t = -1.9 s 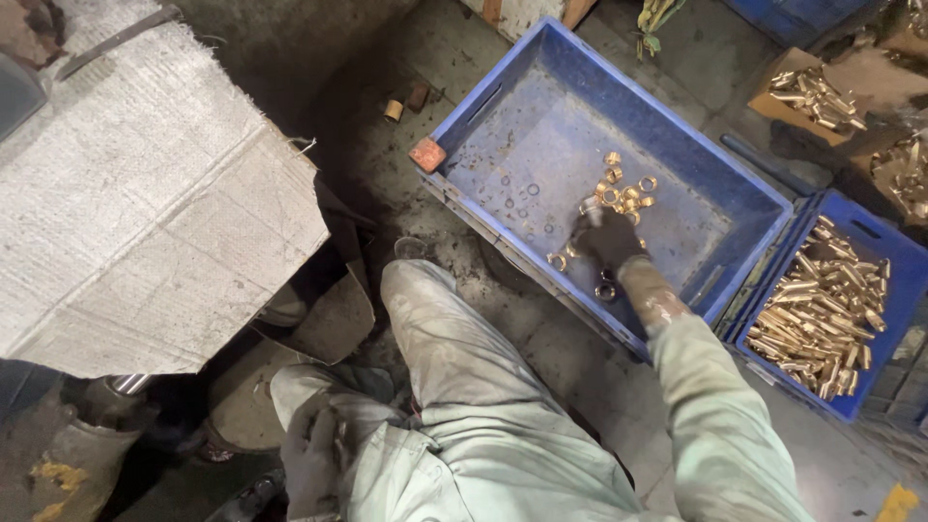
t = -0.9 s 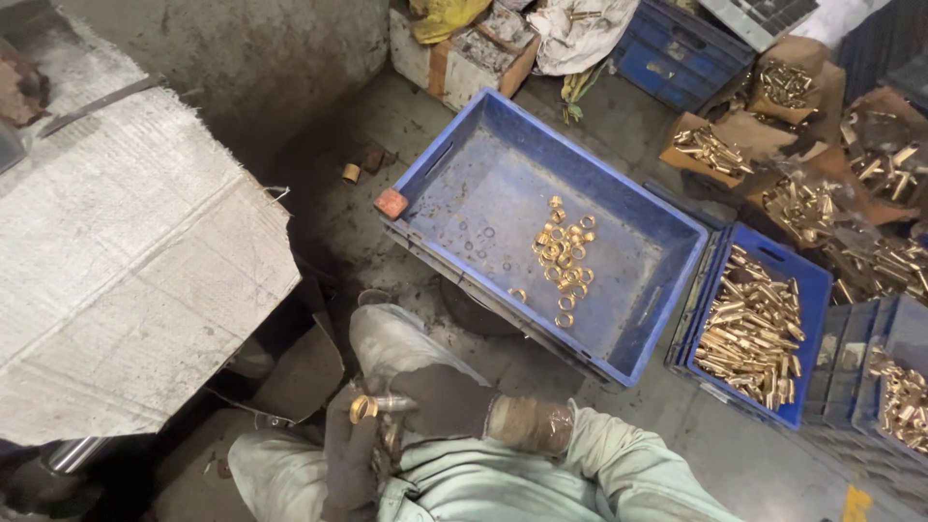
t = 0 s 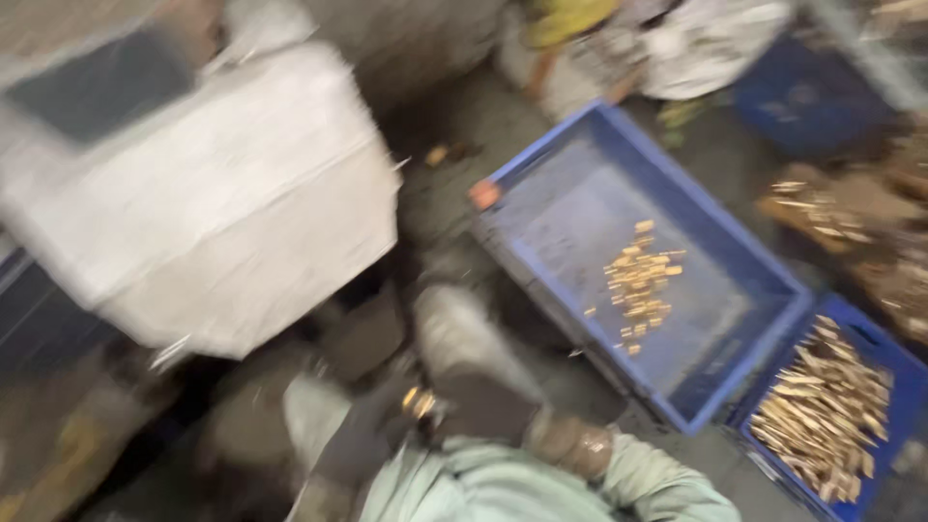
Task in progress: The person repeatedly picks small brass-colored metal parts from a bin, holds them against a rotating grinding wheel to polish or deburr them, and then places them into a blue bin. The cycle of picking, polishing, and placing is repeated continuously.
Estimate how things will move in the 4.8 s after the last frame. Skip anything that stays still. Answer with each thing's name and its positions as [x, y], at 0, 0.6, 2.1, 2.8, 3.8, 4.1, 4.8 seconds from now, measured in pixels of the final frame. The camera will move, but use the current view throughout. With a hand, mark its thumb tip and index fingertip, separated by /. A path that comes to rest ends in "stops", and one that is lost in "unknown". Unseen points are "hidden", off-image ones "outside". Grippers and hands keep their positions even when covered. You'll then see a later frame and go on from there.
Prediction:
steel mandrel rod: [432, 407] [463, 408] [390, 389] [395, 389] [368, 418] [383, 383] [376, 371]
small brass ring: [418, 402] [440, 389] [357, 374] [363, 372] [327, 407] [358, 372] [357, 378]
orange polishing compound block: [484, 193] [484, 193] [348, 343] [365, 331] [474, 194] stops
left hand: [417, 414]/[424, 391] [440, 410]/[443, 381] [351, 374]/[347, 348] [352, 380]/[351, 349] [355, 428]/[325, 401] [344, 386]/[352, 349] [343, 356]/[340, 346]
right hand: [436, 416]/[433, 386] [492, 247]/[508, 230] [353, 354]/[343, 343] [370, 349]/[358, 311] [446, 241]/[464, 233] [397, 426]/[368, 391] [383, 384]/[377, 367]

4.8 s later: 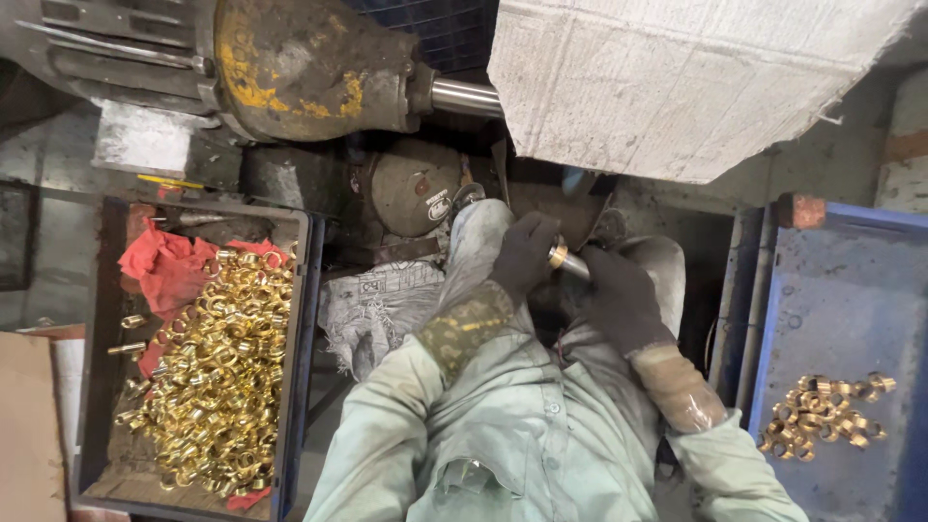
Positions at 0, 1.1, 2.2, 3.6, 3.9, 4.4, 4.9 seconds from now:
steel mandrel rod: [576, 267] [585, 220] stops
small brass ring: [557, 257] [570, 216] [569, 210] [571, 211] stops
left hand: [561, 230]/[563, 219] [580, 225]/[558, 201] [570, 210]/[559, 187] [577, 213]/[563, 188] [580, 211]/[564, 187] [586, 203]/[575, 190] [583, 214]/[564, 186]
right hand: [576, 283]/[582, 266] [588, 220]/[597, 214] [587, 222]/[590, 206] [591, 222]/[593, 209] [588, 224]/[593, 208] [593, 223]/[598, 209] [594, 223]/[600, 211]

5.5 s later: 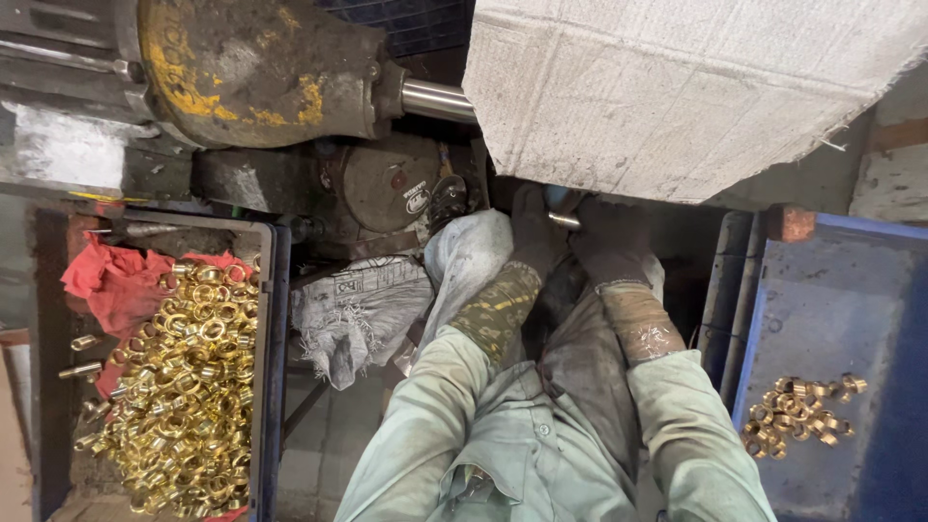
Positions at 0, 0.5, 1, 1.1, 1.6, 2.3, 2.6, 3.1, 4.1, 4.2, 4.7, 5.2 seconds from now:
steel mandrel rod: [571, 223] [575, 224] [581, 223] [583, 224] [584, 224] [579, 224] [579, 225] [575, 222] [553, 388] [556, 389] [571, 266] [581, 226]
small brass ring: [557, 218] [562, 218] [568, 219] [569, 219] [570, 219] [567, 220] [568, 222] [563, 218] [552, 350] [553, 351] [558, 253] [568, 222]
left hand: [565, 215]/[545, 190] [563, 211]/[546, 180] [577, 215]/[557, 181] [546, 192]/[553, 188] [568, 218]/[554, 190] [570, 222]/[554, 190] [571, 216]/[552, 187] [567, 215]/[558, 187] [571, 328]/[600, 301] [574, 330]/[603, 303] [540, 224]/[543, 207] [566, 219]/[546, 184]
right hand: [578, 233]/[586, 222] [581, 241]/[586, 215] [582, 242]/[587, 217] [584, 242]/[588, 220] [592, 238]/[593, 225] [579, 236]/[573, 209] [579, 238]/[573, 215] [578, 231]/[577, 214] [535, 409]/[523, 363] [540, 412]/[528, 362] [562, 286]/[569, 257] [580, 230]/[571, 210]

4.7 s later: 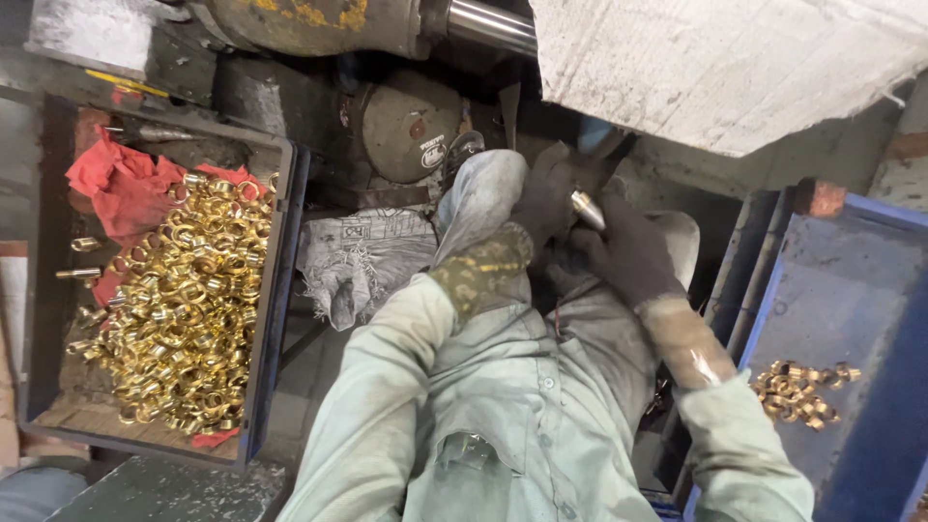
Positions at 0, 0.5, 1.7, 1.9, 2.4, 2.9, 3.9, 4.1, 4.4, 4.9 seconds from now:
steel mandrel rod: [593, 218] [606, 182] [603, 186] [599, 185] [595, 181] [592, 182] [577, 298] [572, 307] [565, 312] [563, 320]
small brass ring: [581, 203] [593, 177] [591, 180] [586, 180] [582, 175] [580, 175] [580, 258] [576, 266] [568, 273] [565, 285]
left hand: [565, 176]/[569, 160] [590, 175]/[574, 138] [586, 180]/[573, 146] [586, 184]/[576, 142] [589, 168]/[573, 133] [583, 169]/[570, 131] [505, 233]/[506, 201] [497, 243]/[503, 215] [513, 268]/[516, 247] [581, 266]/[598, 257]
right hand: [586, 231]/[595, 204] [606, 184]/[599, 162] [606, 190]/[607, 173] [607, 193]/[614, 179] [601, 191]/[607, 176] [600, 190]/[606, 177] [552, 337]/[546, 298] [566, 330]/[541, 291] [558, 334]/[532, 298] [569, 348]/[536, 318]

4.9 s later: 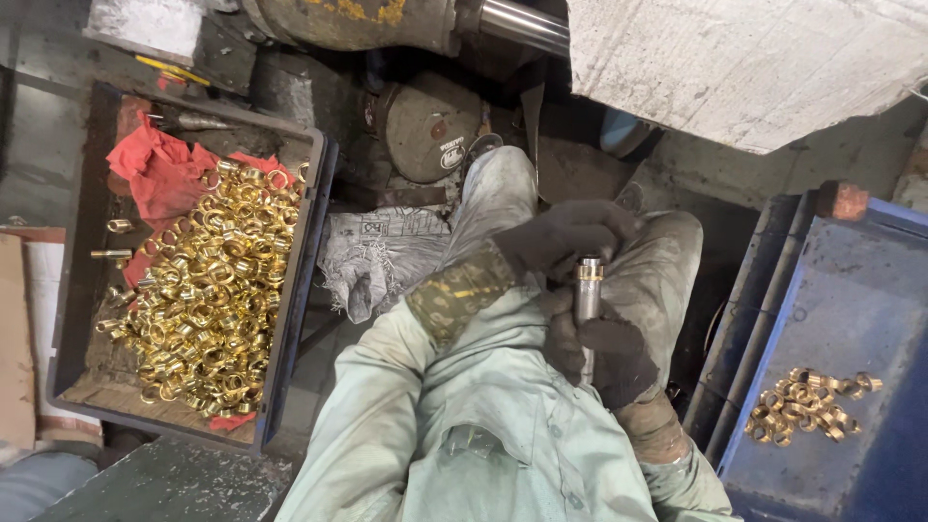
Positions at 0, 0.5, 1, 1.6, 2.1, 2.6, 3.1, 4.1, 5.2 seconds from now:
steel mandrel rod: [587, 307] [594, 318] [604, 321] [606, 318] [594, 305] [582, 322] [586, 317] [578, 318] [601, 284]
small brass ring: [590, 273] [601, 290] [616, 293] [617, 292] [591, 286] [570, 286] [573, 281] [565, 280] [594, 267]
orange polishing compound block: [844, 202] [844, 202] [844, 202] [844, 202] [844, 202] [839, 201] [624, 191] [723, 194] [850, 203]
left hand: [605, 256]/[623, 247] [625, 268]/[653, 268] [635, 273]/[656, 279] [630, 291]/[636, 288] [599, 273]/[613, 261] [582, 279]/[592, 270] [583, 276]/[590, 268] [572, 278]/[581, 268] [595, 251]/[608, 235]
right hand: [593, 334]/[560, 306] [590, 353]/[560, 311] [601, 356]/[568, 319] [597, 349]/[574, 321] [578, 324]/[581, 299] [823, 192]/[879, 192] [607, 199]/[632, 187] [695, 197]/[748, 180] [591, 295]/[605, 262]

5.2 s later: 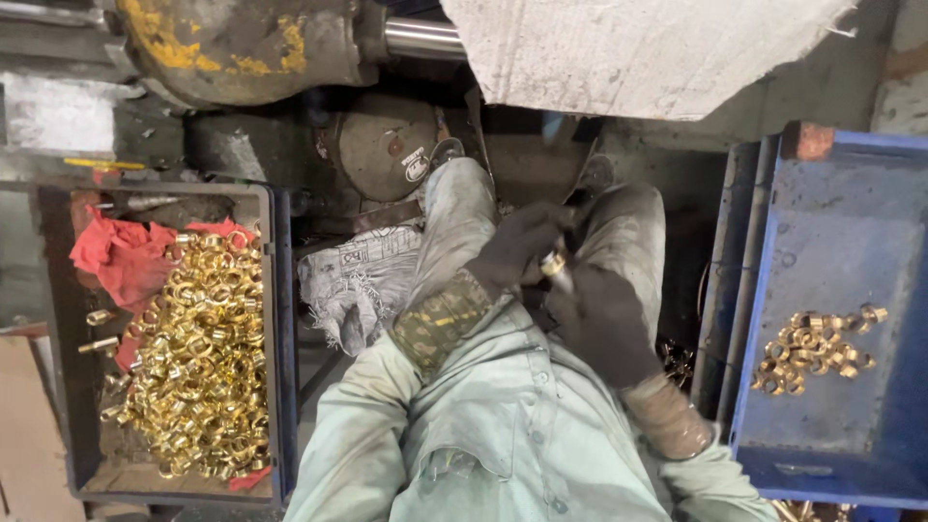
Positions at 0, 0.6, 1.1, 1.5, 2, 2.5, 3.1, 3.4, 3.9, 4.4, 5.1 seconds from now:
steel mandrel rod: [563, 281] [572, 169] [573, 169] [572, 168] [573, 168] [572, 168] [573, 168] [573, 167] [576, 159] [577, 213] [570, 209]
small brass ring: [552, 265] [559, 165] [559, 167] [559, 166] [559, 164] [559, 164] [558, 164] [559, 163] [565, 157] [575, 208] [568, 203]
left hand: [554, 247]/[564, 228] [542, 145]/[536, 120] [561, 158]/[546, 142] [545, 149]/[543, 134] [549, 155]/[543, 139] [560, 154]/[551, 140] [557, 149]/[553, 138] [559, 155]/[549, 145] [545, 130]/[542, 114] [174, 93]/[147, 75] [83, 78]/[37, 42]
right hand: [555, 294]/[562, 258] [580, 182]/[585, 171] [580, 178]/[584, 163] [578, 178]/[580, 161] [578, 180]/[582, 169] [578, 181]/[585, 167] [579, 177]/[584, 167] [578, 178]/[584, 166] [574, 172]/[572, 149] [550, 234]/[563, 215] [546, 231]/[553, 213]

